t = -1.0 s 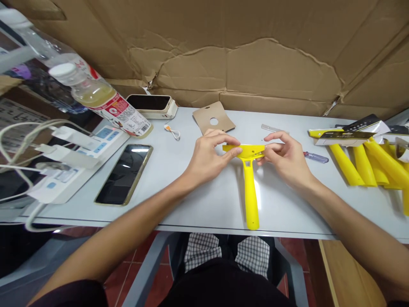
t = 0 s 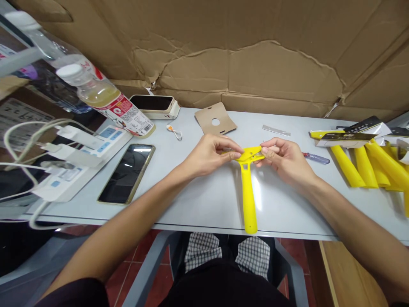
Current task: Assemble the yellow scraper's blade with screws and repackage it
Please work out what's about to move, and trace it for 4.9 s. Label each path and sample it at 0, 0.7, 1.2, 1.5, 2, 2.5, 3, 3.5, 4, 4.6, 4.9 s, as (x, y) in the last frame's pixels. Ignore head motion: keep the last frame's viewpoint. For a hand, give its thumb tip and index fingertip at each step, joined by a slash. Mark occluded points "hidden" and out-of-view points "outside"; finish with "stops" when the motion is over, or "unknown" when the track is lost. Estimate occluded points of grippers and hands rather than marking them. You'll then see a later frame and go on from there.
yellow scraper handle: (247, 187) (250, 186) (254, 185) (249, 186) (242, 186) (238, 182) (228, 182) (227, 175) (224, 176) (215, 164) (225, 178)
yellow blade clamp plate: (249, 153) (247, 151) (249, 152) (246, 152) (245, 153) (245, 151) (245, 155) (255, 144) (255, 144) (245, 160) (248, 164)
metal scraper blade: (255, 155) hidden hidden hidden (250, 148) (247, 149) (244, 150) (246, 141) (245, 150) (231, 132) (247, 149)
left hand: (243, 155)/(245, 153) (247, 153)/(246, 149) (247, 155)/(244, 144) (247, 156)/(242, 150) (243, 151)/(238, 141) (238, 145)/(241, 145) (244, 146)/(246, 145) (248, 154)/(248, 145) (242, 147)/(245, 150) (226, 132)/(225, 135) (241, 147)/(242, 151)
right hand: (259, 149)/(260, 149) (263, 146)/(260, 151) (261, 146)/(260, 150) (261, 144)/(258, 149) (255, 152)/(258, 150) (253, 154)/(255, 156) (249, 161)/(251, 157) (259, 152)/(257, 154) (255, 154)/(256, 154) (256, 164)/(253, 164) (260, 147)/(255, 154)

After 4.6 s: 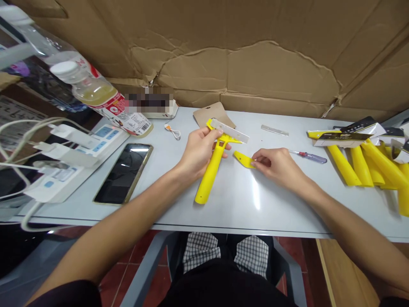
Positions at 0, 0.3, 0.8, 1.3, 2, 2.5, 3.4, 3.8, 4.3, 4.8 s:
yellow scraper handle: (213, 164) (224, 178) (231, 183) (232, 184) (226, 188) (225, 180) (237, 183) (247, 180) (260, 171) (257, 175)
yellow blade clamp plate: (244, 159) (247, 163) (247, 163) (247, 163) (247, 163) (247, 163) (247, 163) (247, 163) (244, 161) (230, 159)
metal scraper blade: (230, 131) (246, 148) (257, 145) (250, 151) (245, 155) (242, 147) (244, 147) (250, 144) (261, 135) (258, 139)
left hand: (225, 131)/(224, 134) (240, 147)/(241, 150) (249, 154)/(253, 156) (251, 155)/(252, 158) (247, 153)/(246, 162) (242, 146)/(242, 153) (244, 147)/(243, 153) (244, 143)/(242, 147) (244, 164)/(243, 161) (226, 160)/(229, 158)
right hand: (254, 163)/(252, 164) (258, 147)/(254, 154) (258, 148)/(258, 152) (252, 154)/(257, 159) (248, 156)/(253, 164) (251, 158)/(251, 159) (252, 153)/(257, 162) (259, 148)/(265, 157) (270, 140)/(279, 146) (266, 145)/(273, 150)

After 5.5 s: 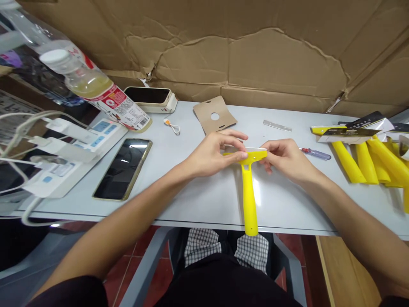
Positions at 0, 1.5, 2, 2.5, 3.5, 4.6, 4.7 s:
yellow scraper handle: (248, 188) (255, 194) (256, 188) (258, 185) (262, 177) (259, 172) (259, 172)
yellow blade clamp plate: (248, 156) (249, 163) (248, 156) (247, 155) (252, 148) (251, 141) (251, 141)
metal scraper blade: (251, 149) (246, 155) (246, 149) (245, 147) (254, 140) (251, 135) (251, 135)
left hand: (250, 156)/(246, 157) (250, 170)/(249, 159) (251, 162)/(252, 154) (248, 158)/(251, 152) (248, 147)/(245, 148) (239, 141)/(241, 147) (239, 141)/(241, 147)
right hand: (255, 155)/(258, 161) (259, 150)/(256, 168) (252, 164)/(253, 166) (250, 158)/(252, 163) (258, 146)/(261, 152) (282, 147)/(276, 149) (277, 150)/(271, 152)

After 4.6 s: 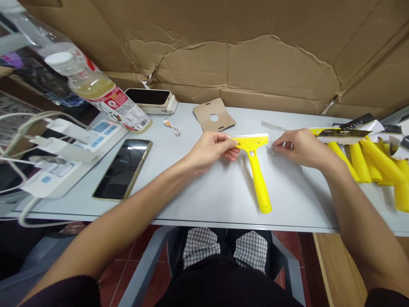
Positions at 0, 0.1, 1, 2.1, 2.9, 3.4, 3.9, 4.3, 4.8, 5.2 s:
yellow scraper handle: (258, 171) (257, 171) (265, 194) (263, 187) (263, 188) (262, 186) (262, 186) (263, 183) (245, 177) (238, 173)
yellow blade clamp plate: (250, 142) (249, 142) (261, 160) (254, 156) (255, 155) (256, 154) (256, 153) (256, 152) (251, 147) (254, 145)
metal scraper blade: (250, 136) (249, 136) (257, 156) (251, 151) (252, 150) (252, 149) (253, 148) (256, 146) (255, 142) (257, 139)
small silver screw: hidden (269, 152) (251, 158) hidden hidden hidden hidden hidden hidden hidden
left hand: (238, 141)/(240, 147) (238, 141)/(240, 147) (253, 160)/(252, 167) (250, 153)/(249, 162) (251, 154)/(249, 162) (248, 153)/(247, 161) (248, 153)/(247, 161) (247, 150)/(248, 158) (242, 142)/(232, 135) (252, 166)/(247, 142)
right hand: (279, 147)/(274, 150) (275, 150)/(269, 153) (258, 159)/(249, 160) (261, 156)/(247, 158) (267, 157)/(247, 158) (263, 155)/(246, 156) (264, 155)/(249, 158) (265, 150)/(258, 146) (256, 151)/(261, 141) (257, 149)/(263, 141)

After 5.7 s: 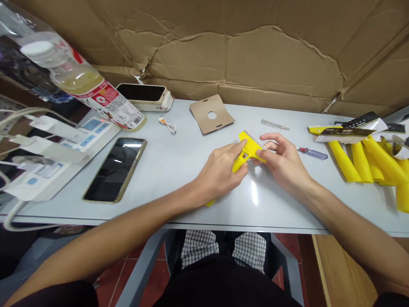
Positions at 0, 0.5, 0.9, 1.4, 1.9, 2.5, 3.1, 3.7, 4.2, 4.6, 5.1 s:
yellow scraper handle: (235, 168) (223, 178) (221, 169) (222, 173) (224, 175) (227, 179) (229, 179) (227, 177) (222, 173) stops
yellow blade clamp plate: (253, 147) (251, 144) (245, 134) (248, 140) (248, 142) (252, 147) (252, 147) (250, 147) (245, 139) stops
metal scraper blade: (256, 142) (258, 137) (248, 128) (250, 132) (250, 133) (254, 140) (255, 141) (253, 140) (247, 131) stops
small silver screw: hidden hidden (236, 132) (239, 135) (241, 139) (245, 145) (246, 145) (244, 144) (236, 135) stops
small silver screw: hidden hidden (275, 155) (272, 147) (259, 151) (263, 157) (262, 157) (261, 155) (256, 145) stops
purple-handled screwdriver: (309, 152) (309, 152) (309, 152) (309, 152) (309, 152) (309, 152) (309, 152) (309, 152) (309, 152) (304, 149) (283, 155)
left hand: (244, 164)/(250, 146) (251, 162)/(250, 151) (241, 151)/(238, 151) (244, 155)/(241, 158) (246, 156)/(245, 162) (249, 163)/(247, 167) (250, 164)/(246, 167) (249, 162)/(245, 168) (241, 153)/(238, 155) (240, 151)/(235, 152) (240, 151)/(236, 152)
right hand: (255, 152)/(261, 139) (273, 128)/(267, 136) (285, 154)/(276, 157) (277, 148)/(272, 153) (264, 151)/(260, 157) (259, 162)/(270, 149) (257, 161)/(270, 149) (257, 160)/(270, 148) (282, 151)/(286, 140) (306, 154)/(302, 149) (281, 161)/(280, 159)

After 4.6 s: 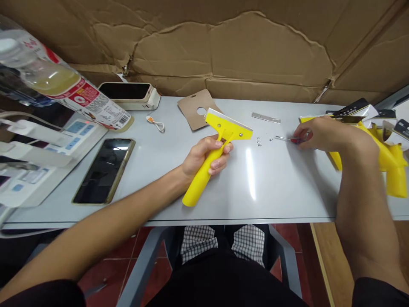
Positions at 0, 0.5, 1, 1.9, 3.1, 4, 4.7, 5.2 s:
purple-handled screwdriver: (295, 140) (269, 146) (267, 146) (269, 141) (266, 130) (263, 134) (262, 137) (266, 138)
left hand: (225, 144)/(222, 146) (225, 144)/(224, 146) (227, 146)/(225, 149) (232, 149)/(230, 151) (228, 144)/(225, 146) (228, 144)/(223, 145) (230, 145)/(226, 148) (229, 146)/(226, 148)
right hand: (299, 145)/(295, 140) (270, 153)/(269, 150) (268, 151)/(266, 152) (272, 144)/(263, 143) (270, 130)/(263, 132) (270, 140)/(258, 139) (269, 143)/(259, 145) (265, 141)/(269, 138)

